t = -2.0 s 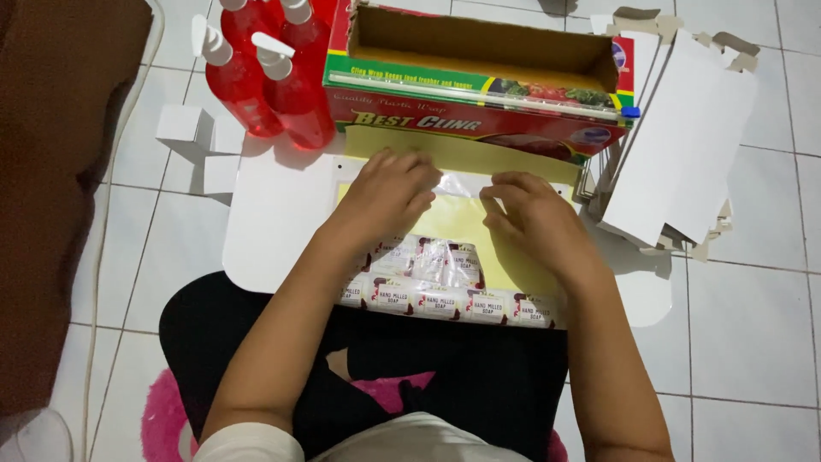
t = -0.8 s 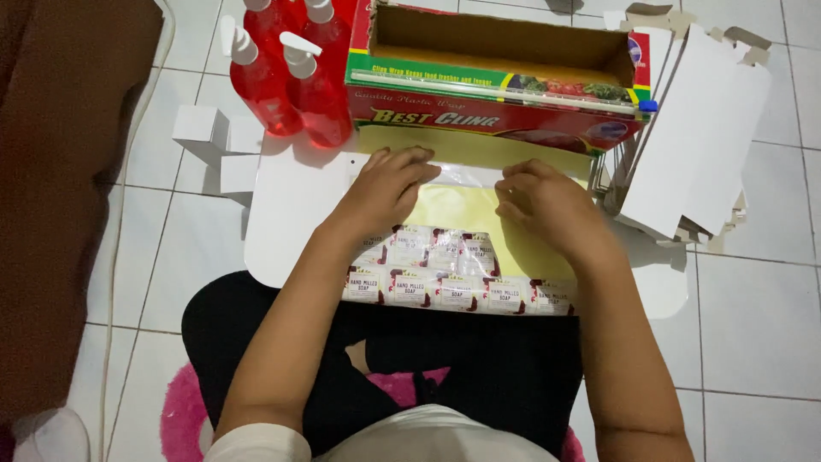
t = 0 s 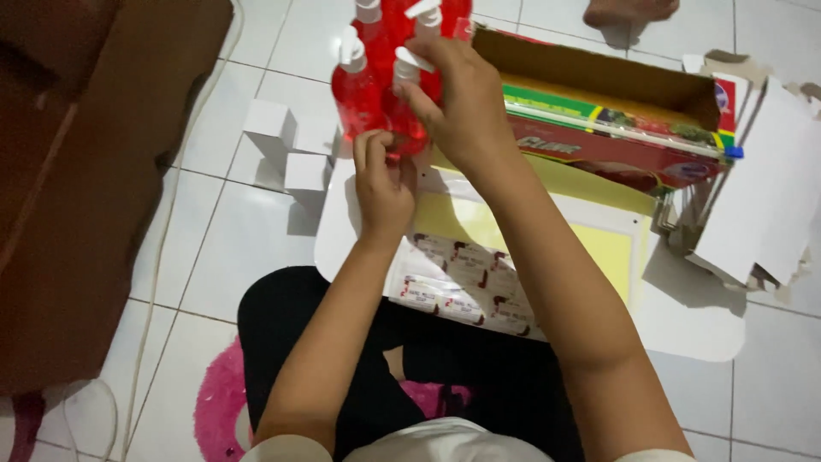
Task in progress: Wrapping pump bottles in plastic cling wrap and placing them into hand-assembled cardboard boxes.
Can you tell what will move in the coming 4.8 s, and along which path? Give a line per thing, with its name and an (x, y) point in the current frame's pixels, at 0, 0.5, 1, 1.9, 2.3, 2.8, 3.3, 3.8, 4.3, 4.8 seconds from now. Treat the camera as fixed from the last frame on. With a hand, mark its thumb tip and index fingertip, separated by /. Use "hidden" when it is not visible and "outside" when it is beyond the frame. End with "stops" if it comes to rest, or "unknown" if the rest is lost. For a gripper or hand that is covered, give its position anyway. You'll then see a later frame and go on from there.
red pump bottle: (408, 109) (403, 121) (514, 173) (540, 203) (544, 200) (540, 199) (553, 199) stops
left hand: (406, 163)/(397, 139) (419, 145)/(366, 101) (542, 214)/(509, 142) (550, 237)/(541, 172) (554, 239)/(545, 172) (538, 245)/(525, 166) (525, 252)/(522, 173) (524, 250)/(522, 175) (515, 240)/(524, 173) (513, 239)/(523, 174)
right hand: (407, 89)/(412, 49) (413, 89)/(424, 54) (510, 211)/(542, 143) (541, 232)/(564, 173) (549, 228)/(564, 182) (536, 281)/(554, 260) (535, 265)/(544, 258) stops

